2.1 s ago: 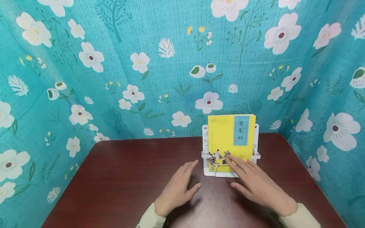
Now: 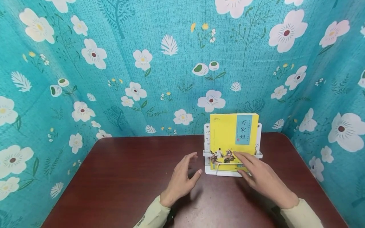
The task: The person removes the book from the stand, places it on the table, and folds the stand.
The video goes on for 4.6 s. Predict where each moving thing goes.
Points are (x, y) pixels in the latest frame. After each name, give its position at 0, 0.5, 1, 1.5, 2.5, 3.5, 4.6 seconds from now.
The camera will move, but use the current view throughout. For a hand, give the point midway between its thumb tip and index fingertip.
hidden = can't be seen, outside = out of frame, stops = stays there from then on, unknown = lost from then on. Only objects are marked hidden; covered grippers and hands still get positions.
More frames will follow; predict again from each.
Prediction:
left hand: (203, 162) (204, 159) (205, 157) (206, 155) (208, 149) (211, 145) (214, 141)
right hand: (239, 164) (242, 161) (243, 158) (246, 156) (252, 149) (259, 144) (257, 141)

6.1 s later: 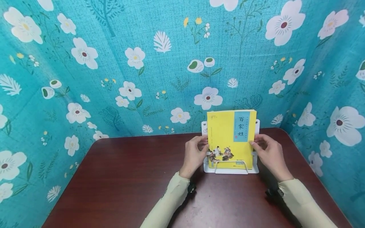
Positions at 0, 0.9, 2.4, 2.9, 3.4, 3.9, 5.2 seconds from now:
yellow book with blue title label: (231, 140) (232, 140) (232, 131) (232, 128) (232, 125) (233, 123) (229, 128)
left hand: (211, 141) (212, 140) (212, 132) (211, 129) (211, 127) (210, 126) (207, 127)
right hand: (255, 140) (256, 140) (258, 132) (257, 129) (257, 126) (258, 124) (257, 129)

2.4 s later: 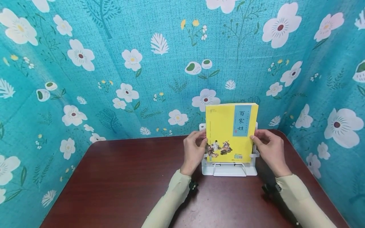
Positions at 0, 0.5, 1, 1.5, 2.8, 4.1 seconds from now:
yellow book with blue title label: (230, 133) (229, 130) (230, 127) (231, 125) (227, 130) (220, 141)
left hand: (210, 134) (209, 131) (209, 129) (208, 128) (205, 129) (199, 138)
right hand: (255, 134) (255, 130) (255, 128) (256, 126) (254, 131) (247, 141)

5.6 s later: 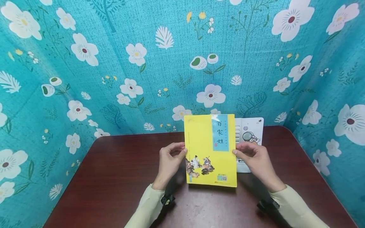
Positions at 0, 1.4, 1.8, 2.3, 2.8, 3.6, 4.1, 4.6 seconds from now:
yellow book with blue title label: (210, 151) (200, 160) (195, 163) (192, 165) (188, 166) (181, 166) (177, 165) (175, 167)
left hand: (190, 147) (180, 156) (176, 159) (173, 161) (169, 163) (163, 163) (159, 162) (158, 163)
right hand: (237, 150) (225, 159) (220, 161) (216, 164) (212, 165) (205, 164) (201, 163) (199, 164)

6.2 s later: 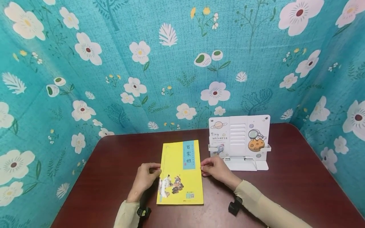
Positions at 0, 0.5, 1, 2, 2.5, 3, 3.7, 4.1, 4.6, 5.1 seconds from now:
left hand: (164, 168) (164, 171) (163, 171) (164, 168) (168, 164) (178, 161) (187, 157) (194, 153) (197, 150) (202, 148)
right hand: (203, 169) (203, 170) (203, 171) (204, 171) (204, 169) (204, 167) (216, 159) (221, 155) (231, 150) (238, 144)

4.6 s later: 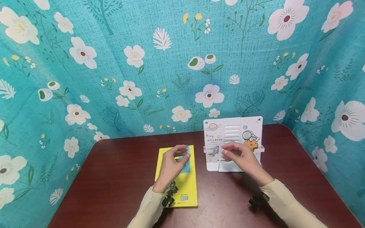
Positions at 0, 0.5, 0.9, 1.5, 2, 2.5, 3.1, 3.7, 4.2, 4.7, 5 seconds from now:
left hand: (192, 151) (197, 149) (200, 147) (204, 145) (204, 142) (204, 140) (205, 138) (207, 135) stops
right hand: (226, 151) (232, 145) (238, 141) (247, 137) (256, 132) (263, 129) (269, 128) (268, 129) (266, 129) (264, 131) (263, 132)

